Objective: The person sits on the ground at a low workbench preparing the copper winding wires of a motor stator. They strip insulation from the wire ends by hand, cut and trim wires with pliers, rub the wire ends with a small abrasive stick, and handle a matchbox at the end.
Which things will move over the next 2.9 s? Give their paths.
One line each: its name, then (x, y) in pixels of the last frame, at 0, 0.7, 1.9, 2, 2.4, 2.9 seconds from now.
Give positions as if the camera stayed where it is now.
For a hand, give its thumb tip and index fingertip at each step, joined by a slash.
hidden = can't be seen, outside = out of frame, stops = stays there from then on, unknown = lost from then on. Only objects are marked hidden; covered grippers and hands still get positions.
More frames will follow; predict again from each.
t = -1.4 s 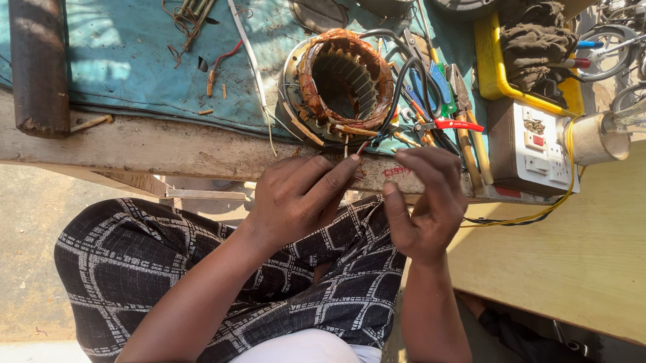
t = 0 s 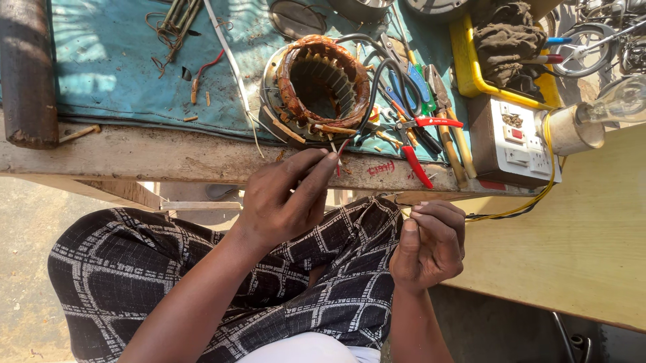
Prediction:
red and yellow matchbox: hidden (391, 117) (367, 227) (371, 228) (370, 228) (378, 225)
left hand: (318, 174)/(335, 153) (350, 238)/(366, 230) (346, 209)/(379, 200) (348, 213)/(379, 202) (362, 223)/(379, 206) (376, 226)/(385, 212)
right hand: (410, 216)/(414, 212) (394, 136)/(413, 107) (369, 242)/(383, 234) (374, 255)/(386, 235) (376, 226)/(381, 215) (384, 221)/(385, 215)

